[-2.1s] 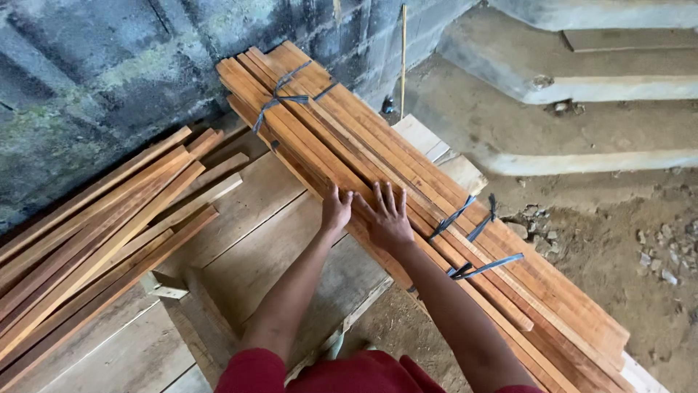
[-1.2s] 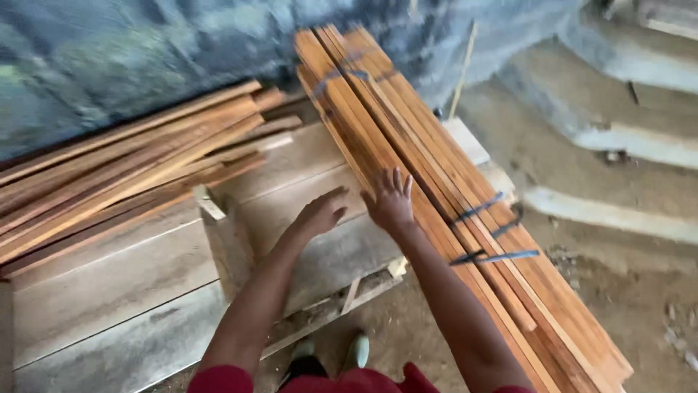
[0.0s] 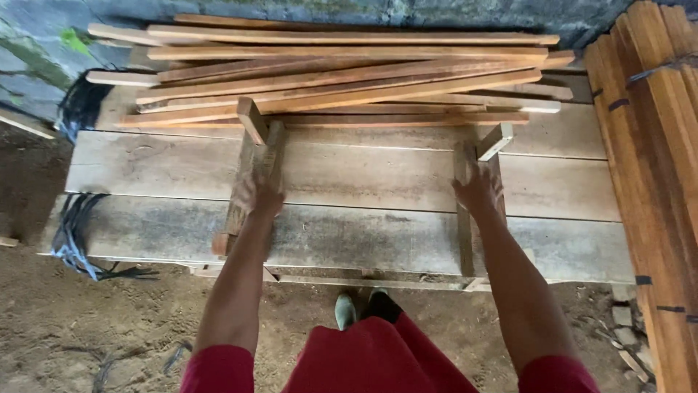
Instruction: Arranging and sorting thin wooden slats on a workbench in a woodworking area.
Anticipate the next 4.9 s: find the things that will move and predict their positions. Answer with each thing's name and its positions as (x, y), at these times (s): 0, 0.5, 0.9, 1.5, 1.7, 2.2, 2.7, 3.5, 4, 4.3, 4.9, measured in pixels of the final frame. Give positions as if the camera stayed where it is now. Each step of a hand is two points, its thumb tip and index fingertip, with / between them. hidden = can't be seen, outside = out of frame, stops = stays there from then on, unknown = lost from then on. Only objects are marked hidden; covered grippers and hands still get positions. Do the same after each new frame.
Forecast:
reddish-brown wooden slat: (354, 74) (354, 74) (354, 74) (354, 74) (354, 74) (354, 74) (354, 74) (354, 83) (357, 103) (348, 114) (363, 100)
left hand: (283, 191)/(261, 172) (270, 193)/(240, 170) (271, 193)/(243, 169) (271, 185)/(244, 160) (274, 183)/(251, 157) (278, 163)/(260, 146) (306, 134)/(303, 128) (317, 110)/(300, 73) (308, 121)/(300, 99) (303, 121)/(301, 97) (303, 95)/(297, 78)
right hand: (451, 178)/(470, 158) (457, 196)/(482, 178) (459, 187)/(482, 168) (458, 184)/(481, 166) (457, 177)/(474, 162) (455, 173)/(464, 166) (441, 125)/(450, 128) (395, 86)/(412, 73) (411, 107)/(421, 93) (423, 118)/(429, 106) (441, 99)/(449, 97)

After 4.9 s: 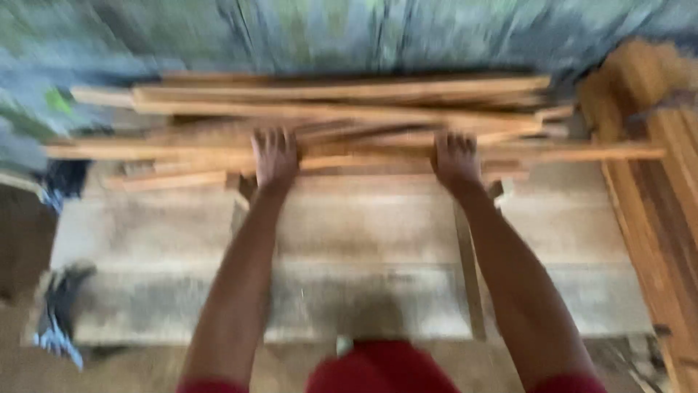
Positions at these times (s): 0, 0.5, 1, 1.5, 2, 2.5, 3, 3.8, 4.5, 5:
reddish-brown wooden slat: (354, 152) (369, 168) (352, 185) (353, 203) (342, 199) (352, 206) (355, 204) (342, 200) (352, 208) (353, 222)
left hand: (296, 147)/(289, 131) (317, 180)/(288, 155) (299, 194)/(271, 173) (298, 215)/(283, 188) (290, 203)/(283, 175) (297, 210)/(295, 199) (316, 218)/(302, 194) (312, 204)/(295, 182) (297, 217)/(297, 194) (289, 241)/(295, 219)
right hand: (432, 146)/(440, 143) (418, 176)/(440, 157) (406, 191)/(422, 168) (407, 205)/(418, 178) (408, 194)/(413, 190) (406, 204)/(407, 201) (389, 217)/(402, 198) (384, 209)/(395, 183) (400, 214)/(397, 191) (403, 233)/(399, 215)

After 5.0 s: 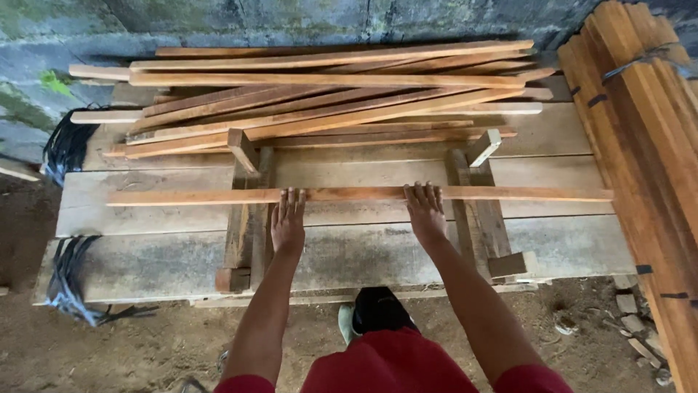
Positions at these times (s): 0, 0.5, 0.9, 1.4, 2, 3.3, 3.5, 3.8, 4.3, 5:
reddish-brown wooden slat: (360, 193) (358, 205) (361, 240) (384, 274) (379, 279) (371, 275) (370, 265) (382, 181) stops
light orange wooden slat: (327, 80) (327, 80) (327, 80) (327, 80) (327, 80) (327, 80) (327, 80) (327, 80) (327, 80) (339, 68)
left hand: (297, 215)/(303, 192) (294, 208)/(295, 192) (290, 238)/(290, 228) (317, 265)/(308, 248) (323, 260)/(320, 255) (296, 248)/(289, 257) (300, 242)/(289, 251) (304, 238)/(298, 233) (303, 174)/(301, 171) (290, 90)/(290, 66)
right hand: (408, 203)/(404, 185) (409, 210)/(405, 191) (413, 226)/(416, 222) (429, 261)/(429, 249) (415, 256)/(419, 257) (435, 243)/(442, 246) (437, 235)/(439, 238) (425, 223)/(439, 222) (423, 165)/(433, 159) (415, 78)/(419, 55)

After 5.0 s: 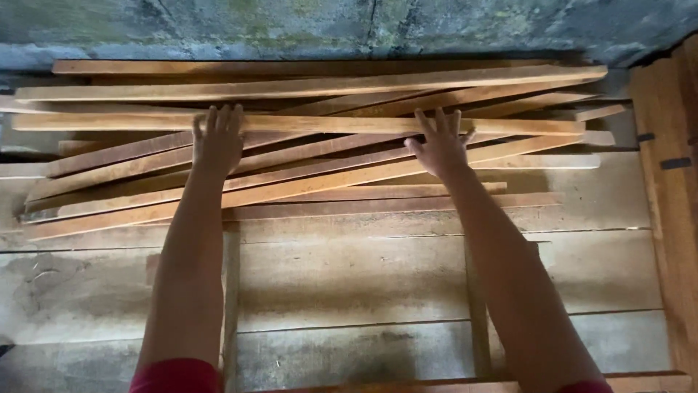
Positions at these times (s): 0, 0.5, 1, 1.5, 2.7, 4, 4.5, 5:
light orange wooden slat: (303, 124) (295, 133) (318, 150) (311, 165) (330, 257) (321, 303) (323, 317) (315, 301)
left hand: (240, 139)/(237, 107) (216, 140)/(219, 121) (227, 162)/(217, 136) (221, 199)/(192, 175) (251, 286)/(236, 251) (249, 319)/(247, 306) (252, 336)/(248, 328) (253, 309)/(237, 289)
right hand: (408, 140)/(416, 107) (434, 145)/(441, 129) (464, 162)/(471, 140) (435, 190)/(451, 153) (435, 280)/(439, 254) (418, 324)/(424, 298) (425, 334)/(426, 307) (429, 322)/(439, 294)

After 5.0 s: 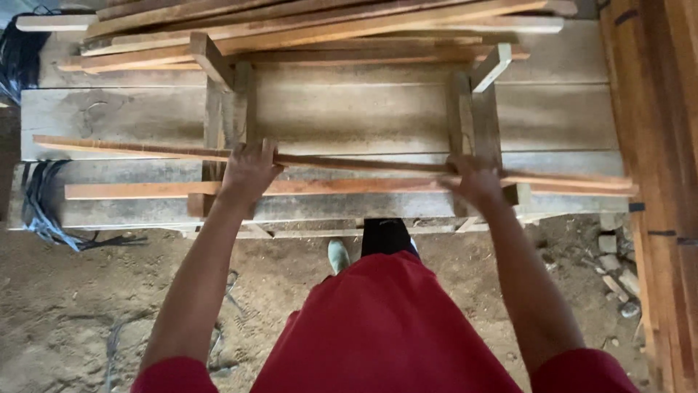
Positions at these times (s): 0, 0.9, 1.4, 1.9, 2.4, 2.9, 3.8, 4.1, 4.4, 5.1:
light orange wooden slat: (336, 163) (340, 183) (341, 183) (333, 184) (333, 184) (333, 184) (340, 164) (337, 163) (346, 166) (331, 158)
left hand: (283, 167)/(269, 139) (268, 196)/(264, 180) (278, 195)/(270, 180) (249, 137)/(216, 123) (243, 132)/(198, 121) (251, 124)/(216, 113) (266, 146)/(261, 144) (276, 157)/(265, 167) (279, 154)/(263, 174) (275, 166)/(265, 151)
right hand: (439, 186)/(449, 164) (437, 193)/(440, 175) (437, 190)/(443, 172) (448, 137)/(468, 131) (443, 133)/(472, 113) (458, 136)/(479, 120) (446, 139)/(465, 121) (448, 127)/(454, 140) (456, 136)/(462, 147) (403, 163)/(415, 145)

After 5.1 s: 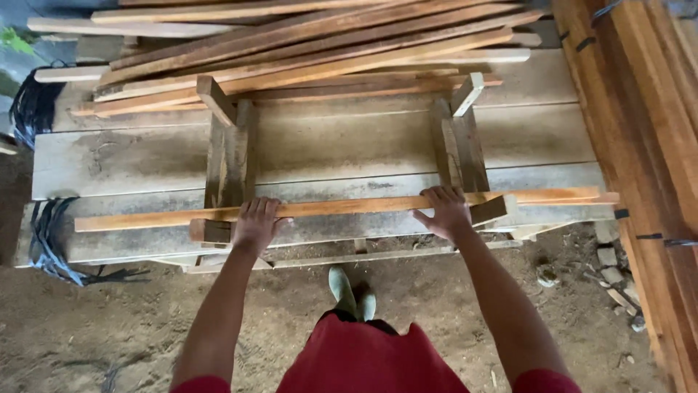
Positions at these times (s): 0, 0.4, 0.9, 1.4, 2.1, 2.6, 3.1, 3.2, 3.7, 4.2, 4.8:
light orange wooden slat: (340, 206) (341, 189) (354, 193) (341, 199) (352, 214) (347, 200) (343, 211) (345, 210) (348, 209) (356, 212) (356, 212)
left hand: (286, 216)/(275, 202) (286, 199)/(275, 185) (292, 207)/(284, 189) (281, 212)/(274, 200) (294, 218)/(288, 207) (284, 216)/(270, 194) (267, 230)/(266, 216) (266, 227)/(265, 214) (287, 225)/(271, 211) (292, 198)/(284, 208) (290, 195)/(291, 200)
right hand: (412, 211)/(422, 194) (420, 193)/(425, 179) (423, 200)/(434, 181) (424, 205)/(425, 190) (433, 215)/(435, 202) (435, 205)/(438, 189) (434, 214)/(433, 196) (436, 209)/(435, 197) (426, 208)/(439, 198) (424, 195)/(411, 183) (416, 172)/(428, 190)

